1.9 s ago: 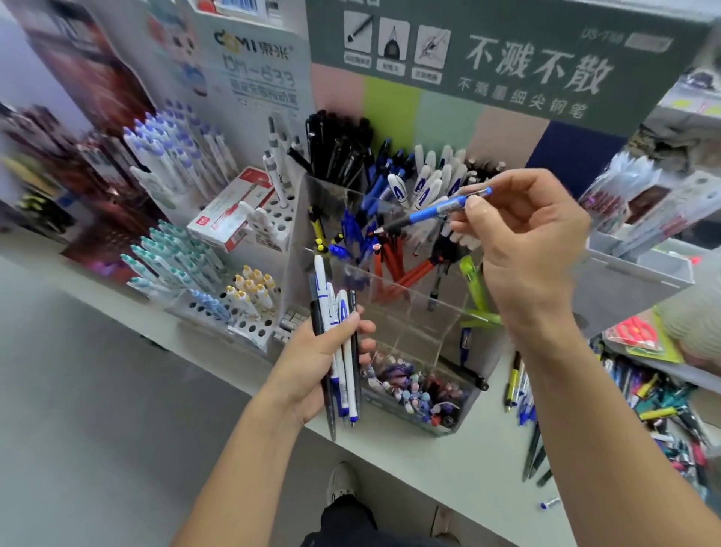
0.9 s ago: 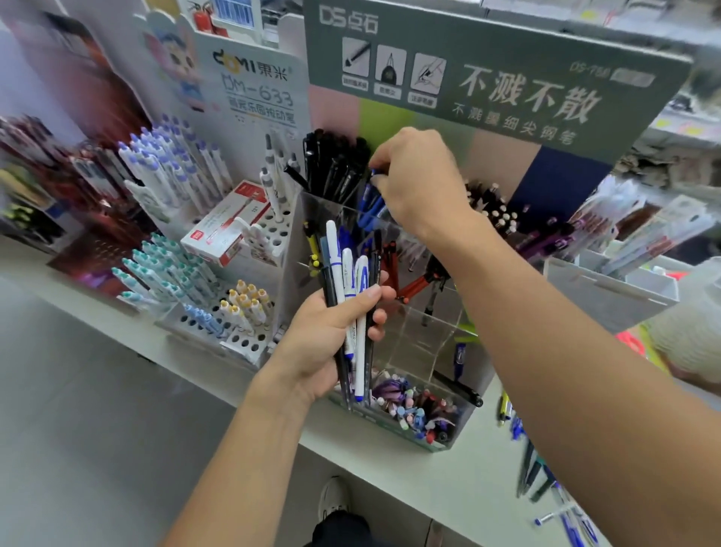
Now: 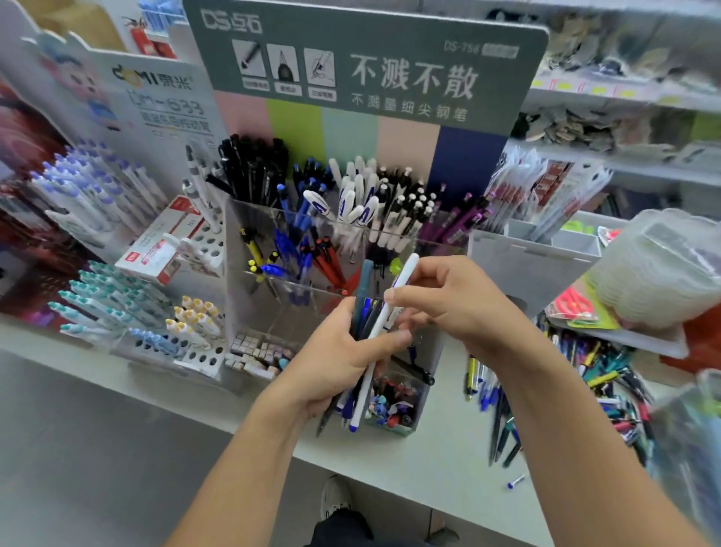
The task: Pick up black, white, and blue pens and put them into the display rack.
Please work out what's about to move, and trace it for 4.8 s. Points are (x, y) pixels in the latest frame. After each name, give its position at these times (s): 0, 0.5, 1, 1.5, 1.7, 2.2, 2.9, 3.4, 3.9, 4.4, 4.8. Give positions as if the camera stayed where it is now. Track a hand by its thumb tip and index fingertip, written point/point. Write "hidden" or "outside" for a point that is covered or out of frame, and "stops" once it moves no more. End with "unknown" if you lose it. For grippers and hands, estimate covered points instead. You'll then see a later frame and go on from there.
pair of white pens with blue clips: (383, 327) (403, 144) (342, 189) (329, 191) (330, 193) (333, 197) hidden hidden hidden hidden hidden
white pen with blue clip: (291, 339) (289, 346) (294, 271) (289, 276) (291, 305) (305, 315) (318, 190) hidden hidden hidden hidden
bunch of black pens: (344, 389) (307, 381) (310, 311) (301, 319) (303, 342) (303, 364) (296, 331) (299, 337) (287, 338) (246, 85) (245, 134)
yellow and black pen: hidden hidden hidden hidden hidden hidden (290, 320) (301, 298) (281, 310) (181, 254) (213, 222)
grey-teal pen: (360, 305) (266, 303) (270, 226) (270, 229) (269, 258) (281, 276) (258, 280) (283, 277) (259, 273) (151, 217) (185, 175)
clear blue pen: hidden hidden hidden hidden hidden hidden (269, 301) (290, 293) (268, 294) (166, 238) (200, 201)
left hand: (408, 327)/(392, 314) (303, 282)/(295, 303) (321, 233)/(301, 235) (316, 233)/(303, 250) (305, 257)/(307, 265) (309, 266)/(318, 288) (304, 274)/(310, 275) (337, 297)/(326, 282) (322, 295)/(314, 294) (189, 213)/(192, 207) (224, 182)/(224, 189)
right hand: (389, 299)/(394, 301) (415, 126)/(419, 101) (350, 187)/(344, 173) (323, 166)/(342, 166) (319, 181)/(325, 164) (339, 258)/(339, 259) (315, 180)/(321, 179) (286, 274)/(317, 262) (289, 291)/(296, 293) (226, 46)/(245, 46) (217, 132)/(225, 125)

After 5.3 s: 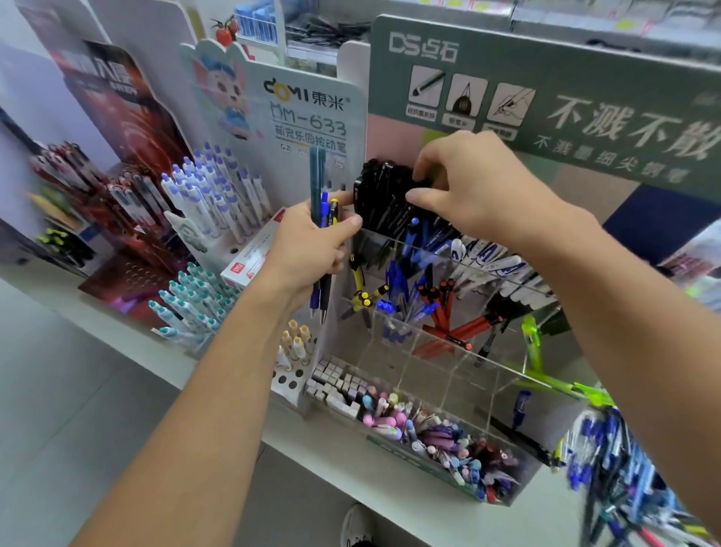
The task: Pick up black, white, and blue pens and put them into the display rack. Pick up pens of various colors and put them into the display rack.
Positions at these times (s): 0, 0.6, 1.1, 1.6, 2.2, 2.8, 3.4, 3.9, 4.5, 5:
yellow and black pen: (331, 248) (345, 286) (375, 391) (379, 261) (358, 281) (358, 281) (358, 281) (358, 281) hidden hidden
grey-teal pen: (317, 203) (322, 243) (368, 352) (301, 358) (433, 367) hidden hidden hidden hidden hidden
clear blue pen: (322, 242) (333, 298) (367, 404) (311, 407) (401, 397) (490, 396) (433, 336) (410, 309) hidden hidden
left hand: (354, 220)/(353, 200) (347, 227)/(376, 242) (393, 349)/(415, 350) (318, 348)/(339, 347) (424, 364)/(436, 367) (486, 401)/(498, 387) (424, 361)/(413, 332) (378, 327)/(376, 286) (653, 517)/(650, 516) (612, 432)/(554, 399)
right hand: (408, 192)/(420, 179) (380, 196)/(365, 159) (391, 341)/(383, 330) (402, 240)/(406, 240) (450, 337)/(459, 346) (539, 431)/(547, 441) (465, 306)/(463, 312) (420, 292)/(413, 296) outside (646, 476)/(643, 469)

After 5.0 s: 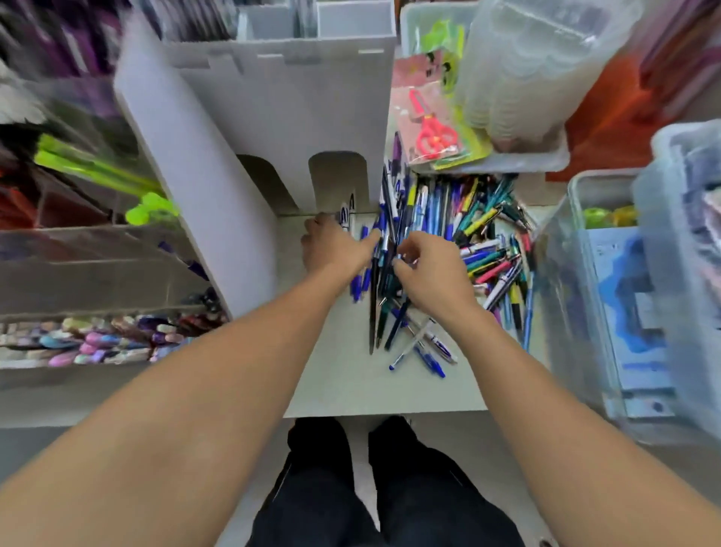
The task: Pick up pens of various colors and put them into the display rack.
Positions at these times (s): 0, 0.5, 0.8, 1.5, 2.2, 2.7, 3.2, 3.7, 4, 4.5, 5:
pile of assorted pens: (451, 242) (438, 246) (439, 246) (427, 277) (438, 268) (434, 258) (439, 249) (416, 240) (408, 235) (428, 252) (421, 257)
yellow pen with black grip: (344, 255) (344, 255) (344, 255) (344, 255) (344, 255) hidden hidden hidden hidden hidden (334, 325)
left hand: (379, 229)/(331, 223) (366, 246)/(347, 225) (354, 242)/(351, 226) (397, 343)/(348, 317) (355, 343)/(344, 340) (347, 283)/(339, 304) (382, 254)/(308, 222) (370, 246)/(323, 218) (395, 250)/(347, 227) (381, 275)/(343, 247) (352, 285)/(334, 279)
right hand: (397, 257)/(399, 251) (373, 197)/(382, 172) (372, 225)/(385, 182) (411, 235)/(430, 222) (411, 376)/(421, 384) (428, 259)/(443, 271) (463, 253)/(534, 258) (418, 251)/(460, 253) (409, 246)/(443, 240) (381, 325)/(443, 275) (397, 311)/(435, 276)

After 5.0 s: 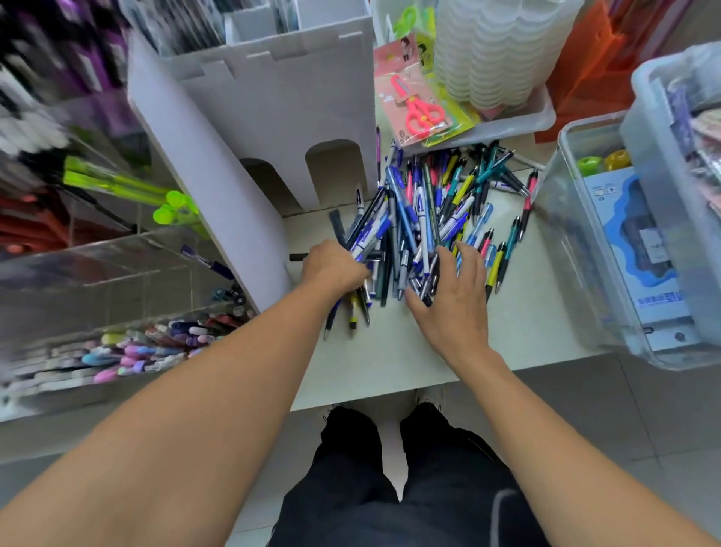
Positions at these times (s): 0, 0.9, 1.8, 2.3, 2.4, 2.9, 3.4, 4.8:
pile of assorted pens: (428, 220) (438, 227) (441, 227) stops
clear blue pen: hidden hidden hidden hidden hidden (342, 255) (311, 238) outside
white pen with blue clip: hidden hidden (349, 248) (348, 248) (335, 247) (355, 264) (338, 234) (59, 313)
bunch of clear blue pens: hidden hidden (333, 255) (324, 269) (314, 272) (298, 279) (284, 251) (43, 324)
white pen with blue clip: hidden hidden (324, 233) (294, 246) (280, 249) hidden hidden (21, 292)
left hand: (364, 270)/(346, 268) (363, 263)/(335, 268) (347, 266)/(344, 275) (347, 287)/(352, 288) (336, 285)/(340, 287) (341, 309)/(349, 308) (353, 286)/(338, 291) (94, 335)/(75, 339)
right hand: (411, 288)/(443, 249) (388, 296)/(407, 311) (395, 286)/(420, 318) (358, 256)/(361, 270) (353, 305)/(354, 310) (354, 171)/(346, 146) (289, 107)/(279, 76) outside

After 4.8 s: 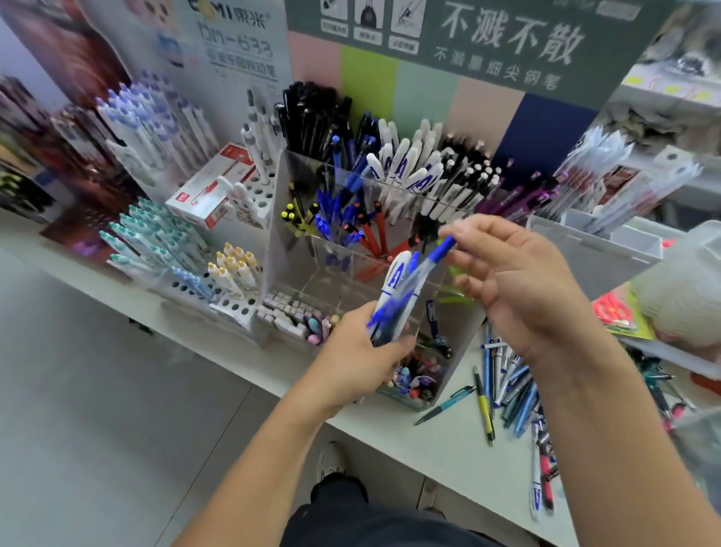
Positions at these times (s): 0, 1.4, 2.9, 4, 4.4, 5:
clear blue pen: (415, 277) (349, 214) (323, 205) hidden hidden hidden
white pen with blue clip: (402, 310) (301, 273) (415, 175) hidden hidden hidden
bunch of clear blue pens: (389, 310) (276, 274) (342, 257) (351, 140) (339, 195) (332, 215)
clear blue pen: hidden (272, 321) (320, 297) (266, 297) (281, 273) (303, 241)
grey-teal pen: hidden (261, 297) (307, 297) (255, 283) (263, 260) (288, 242)
white pen with blue clip: (393, 288) (253, 268) (307, 250) (247, 243) (258, 230) (284, 218)
left hand: (409, 334)/(401, 330) (303, 289)/(308, 291) (353, 274)/(358, 260) (288, 264)/(293, 266) (299, 247)/(301, 245) (320, 242)/(318, 237)
right hand: (449, 228)/(452, 233) (337, 208)/(344, 217) (415, 133)/(416, 143) (356, 128)/(363, 131) (336, 193)/(347, 207) (361, 236)/(369, 208)

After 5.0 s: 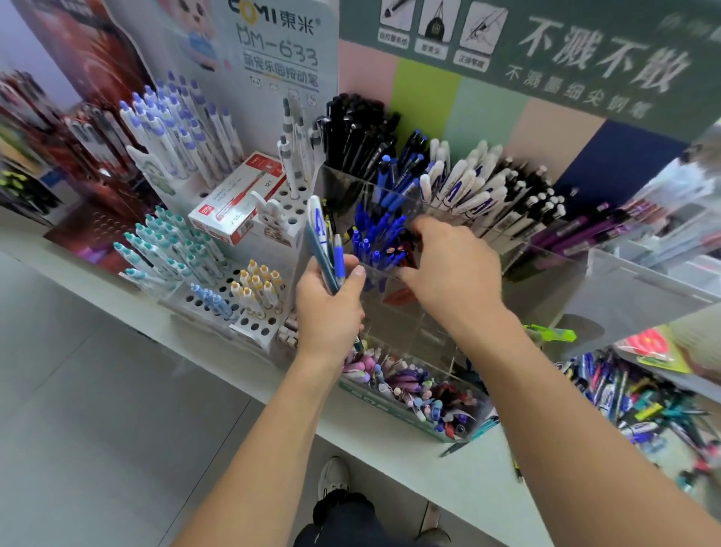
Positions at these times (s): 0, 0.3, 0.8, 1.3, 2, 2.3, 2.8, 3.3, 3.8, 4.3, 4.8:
clear blue pen: (340, 265) (339, 263) (336, 259) (370, 329) (442, 309) (385, 282) (399, 235) hidden hidden hidden hidden
bunch of red pens: (406, 276) (404, 262) (399, 270) (413, 276) stops
black marker pen: hidden (355, 243) (326, 249) (365, 312) (366, 299) (307, 264) (327, 311) (371, 311) (569, 356) (523, 373) hidden
grey-teal pen: (324, 265) (349, 249) (322, 251) (339, 336) (348, 328) (291, 288) (307, 327) (329, 329) (414, 325) (458, 360) (506, 383)
white pen with blue clip: (321, 239) (341, 231) (313, 241) (357, 290) (357, 280) (290, 239) (317, 282) (354, 282) (438, 309) (449, 333) (471, 327)
left hand: (358, 266)/(357, 261) (388, 264)/(368, 248) (361, 265)/(349, 267) (386, 328)/(403, 316) (392, 312)/(391, 315) (338, 271)/(347, 252) (328, 293)/(349, 282) (379, 313)/(369, 300) (430, 332)/(440, 360) (451, 362)/(443, 381) (464, 358)/(479, 372)
right hand: (402, 261)/(411, 230) (405, 248)/(402, 239) (418, 257)/(417, 249) (403, 275)/(402, 290) (491, 294)/(485, 286) (412, 314)/(421, 319) (382, 226)/(394, 231) (400, 227)/(415, 278) (599, 345)/(623, 347) (505, 368)/(498, 361) (538, 363)/(548, 347)

